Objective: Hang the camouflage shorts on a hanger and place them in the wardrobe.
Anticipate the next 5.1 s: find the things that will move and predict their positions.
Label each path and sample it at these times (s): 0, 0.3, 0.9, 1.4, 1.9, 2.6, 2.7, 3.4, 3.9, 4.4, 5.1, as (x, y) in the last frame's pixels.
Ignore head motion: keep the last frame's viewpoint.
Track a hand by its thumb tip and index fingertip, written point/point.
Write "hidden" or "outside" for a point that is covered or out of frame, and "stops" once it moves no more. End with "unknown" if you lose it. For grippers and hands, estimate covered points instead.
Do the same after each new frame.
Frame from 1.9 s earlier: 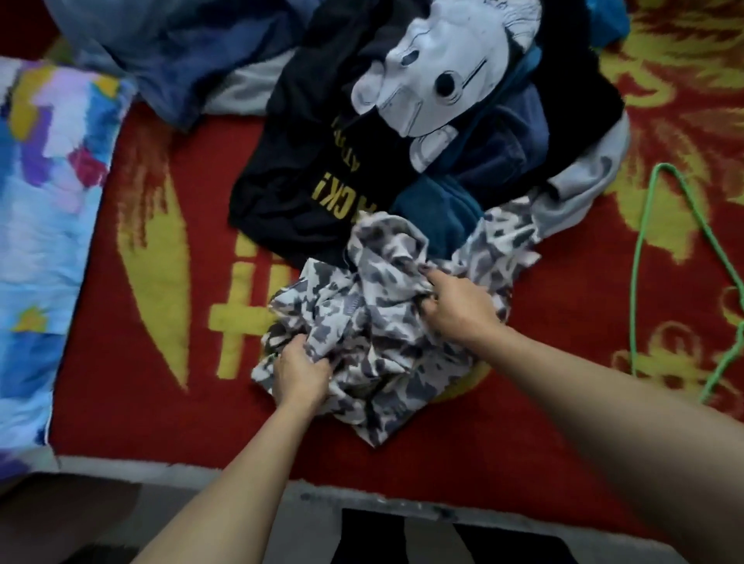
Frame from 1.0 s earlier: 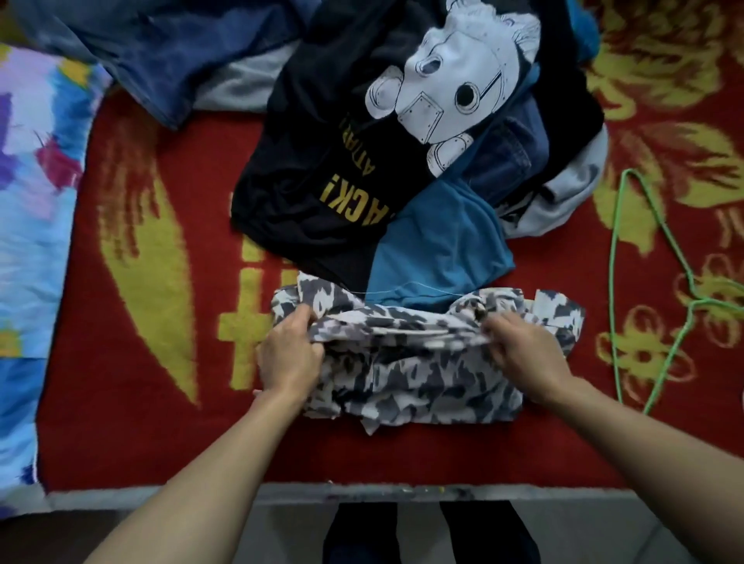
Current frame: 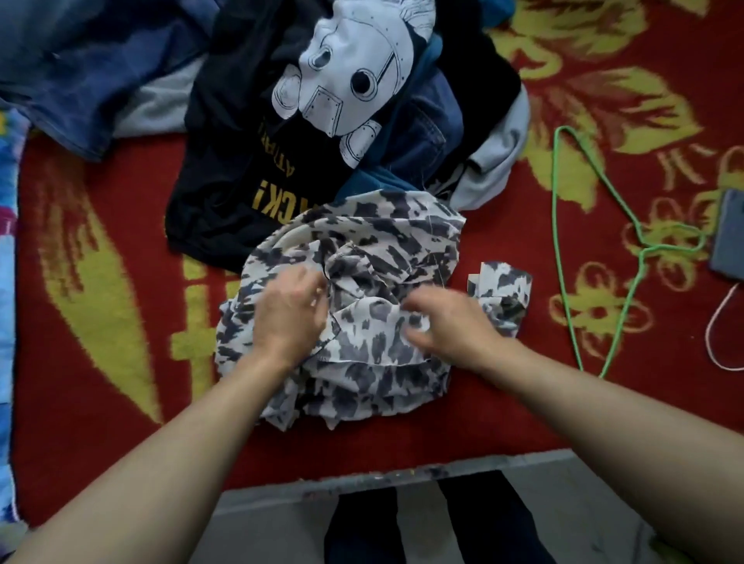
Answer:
grey and white camouflage garment: (360, 308) (359, 308) (365, 289) (384, 264) (414, 314) (423, 336) (429, 350) (424, 374) (387, 362) (371, 359) (362, 412)
left hand: (326, 289)/(324, 286) (333, 360)/(332, 355) (233, 306)/(235, 297) (215, 259)/(210, 248) (324, 256)/(289, 247) (416, 274)/(383, 238) (417, 304)/(415, 277) (404, 376)/(380, 323) (296, 283)/(294, 308) (294, 396)/(256, 414) (319, 383)/(298, 376)
right hand: (404, 323)/(403, 308) (431, 319)/(430, 326) (416, 279)/(411, 268) (469, 193)/(464, 202) (493, 410)/(505, 413) (494, 417)/(495, 418) (489, 412)/(500, 412) (456, 323)/(443, 287) (422, 322)/(450, 322) (476, 421)/(467, 410) (418, 365)/(424, 361)

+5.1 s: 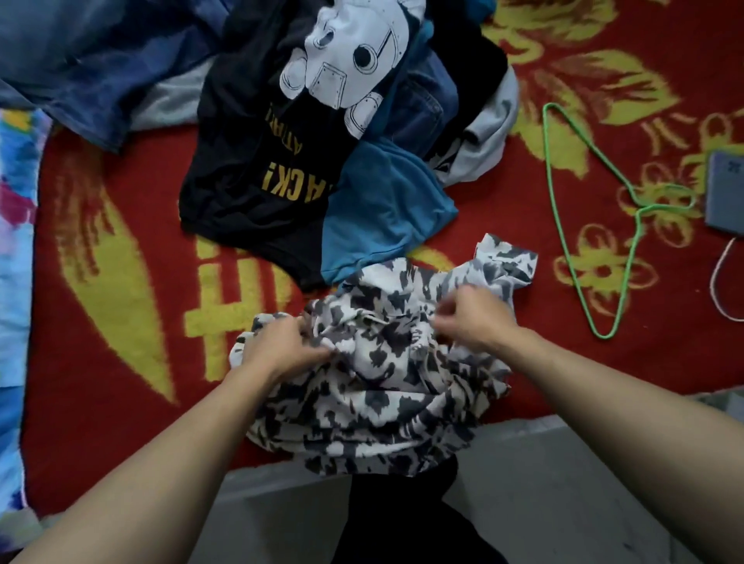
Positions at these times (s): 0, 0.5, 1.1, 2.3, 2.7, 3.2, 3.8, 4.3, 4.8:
grey and white camouflage garment: (378, 372) (390, 373) hidden hidden hidden hidden (437, 268) (418, 273) (429, 274)
green wire hanger: (596, 215) (596, 215) (596, 215) (596, 215) (596, 215) (596, 215) (596, 215) (596, 215) (560, 189)
left hand: (334, 345)/(313, 342) (369, 335)/(356, 331) unknown
right hand: (431, 321)/(437, 320) (477, 298)/(464, 295) unknown

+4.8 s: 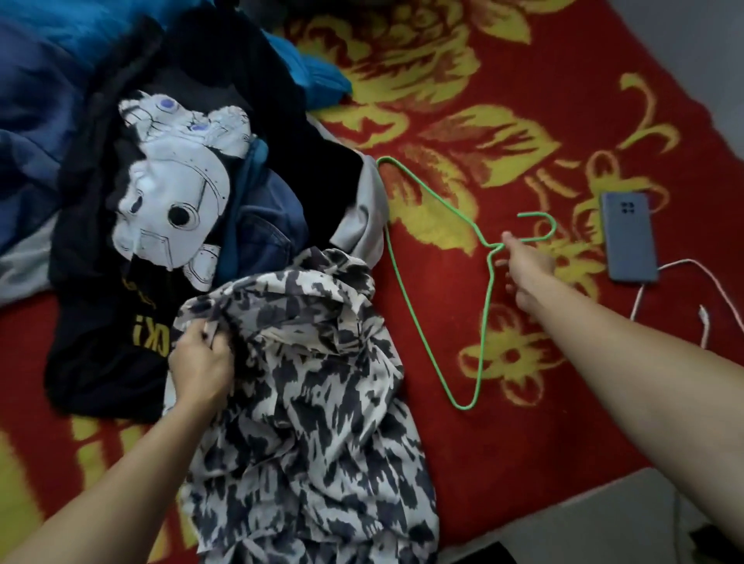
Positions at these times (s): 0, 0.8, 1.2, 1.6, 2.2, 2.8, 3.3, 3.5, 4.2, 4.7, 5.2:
grey and white camouflage garment: (314, 419) (295, 416) (292, 441) (301, 433) (306, 435) (301, 444) (286, 451) (293, 445) (264, 429) hidden hidden
green wire hanger: (451, 273) (387, 286) (234, 325) (207, 339) (202, 351) (138, 398) (167, 358) (203, 343) (78, 330) hidden hidden
left hand: (214, 329)/(218, 340) (142, 291)/(153, 303) (169, 329)/(162, 315) (138, 331)/(127, 343) (135, 350)/(131, 369) (125, 346)/(141, 369) (132, 349)/(153, 342) (91, 366)/(123, 360) outside unknown
right hand: (503, 230)/(498, 248) (367, 228)/(374, 259) (203, 289)/(220, 315) (302, 307)/(307, 299) (367, 281)/(347, 277) (356, 270)/(348, 279) (232, 308)/(231, 276) (251, 294)/(265, 289) (219, 256)/(211, 224) unknown

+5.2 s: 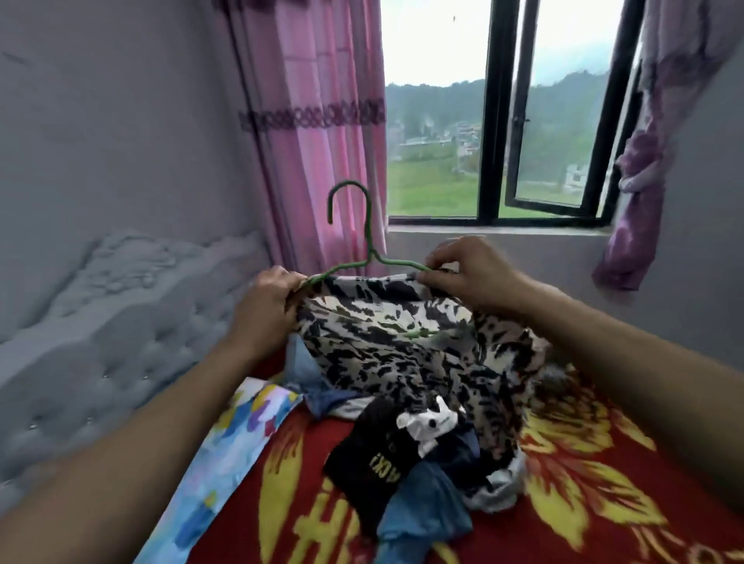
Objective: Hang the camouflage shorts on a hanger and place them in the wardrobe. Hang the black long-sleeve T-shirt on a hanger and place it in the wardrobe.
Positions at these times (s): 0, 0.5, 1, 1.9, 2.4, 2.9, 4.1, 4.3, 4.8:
grey and white camouflage garment: (424, 361) outside hidden hidden hidden hidden hidden hidden hidden
left hand: (304, 297)/(309, 291) outside unknown
right hand: (409, 274)/(419, 283) outside unknown

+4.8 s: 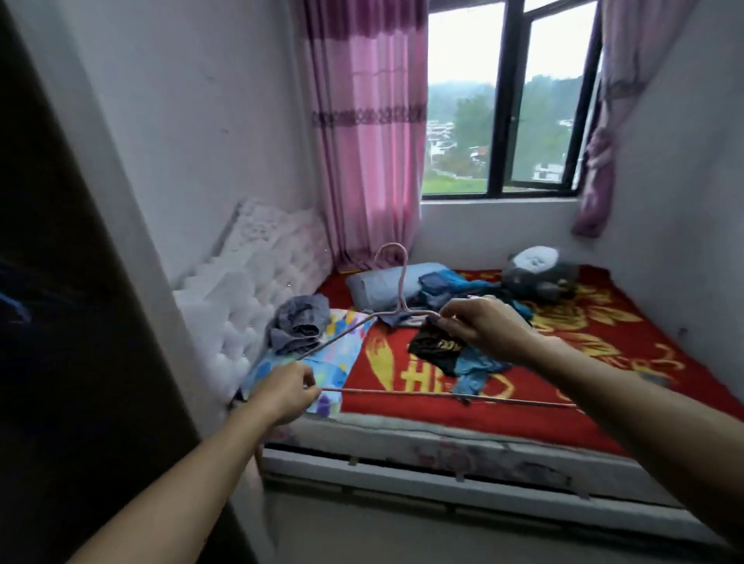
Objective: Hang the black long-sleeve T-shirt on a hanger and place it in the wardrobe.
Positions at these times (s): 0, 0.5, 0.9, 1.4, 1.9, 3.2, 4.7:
pink wire hanger: (407, 351) (570, 349) (596, 334) (584, 350) (571, 403) (590, 406) (590, 406)
black and teal long-sleeve T-shirt: (456, 349) (456, 349) (456, 349) (456, 349) (456, 349) (457, 325) (474, 311)
left hand: (322, 390)/(315, 397) (460, 351)/(453, 354) (486, 324)/(480, 327) (508, 331)/(505, 333) (504, 370)/(501, 373) (415, 349)/(421, 344) (447, 258)/(439, 265)
right hand: (435, 321)/(439, 323) (588, 324)/(589, 331) (603, 311)/(604, 319) (594, 327)/(592, 334) (586, 391)/(586, 398) (462, 340)/(469, 347) (532, 265)/(535, 269)

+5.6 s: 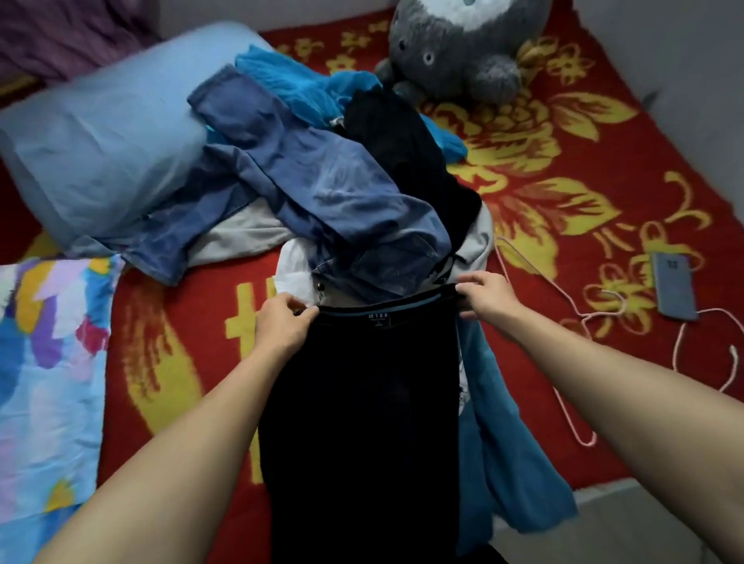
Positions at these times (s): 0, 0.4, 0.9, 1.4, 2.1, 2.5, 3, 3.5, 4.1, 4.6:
pink wire hanger: (560, 337) (560, 337) (547, 339) (539, 345) (378, 313) (372, 323) (330, 343) (337, 340) (293, 353) (305, 360)
black and teal long-sleeve T-shirt: (389, 430) (392, 422) (392, 422) (396, 427) (393, 412) (392, 415) (378, 421) (388, 425) (377, 435) (383, 426)
left hand: (314, 308)/(303, 311) (379, 375)/(367, 353) (441, 354)/(422, 342) (357, 316)/(335, 313) (313, 314)/(316, 310) (280, 363)/(280, 365) (289, 344)/(289, 347) (316, 310)/(316, 327) (274, 329)/(277, 339) (303, 334)/(299, 342)
right hand: (458, 289)/(452, 285) (454, 359)/(447, 333) (579, 303)/(599, 323) (577, 297)/(574, 312) (355, 267)/(376, 282) (345, 278)/(357, 296) (343, 299)/(341, 300) (413, 303)/(427, 302) (353, 334)/(376, 336) (405, 294)/(405, 296)

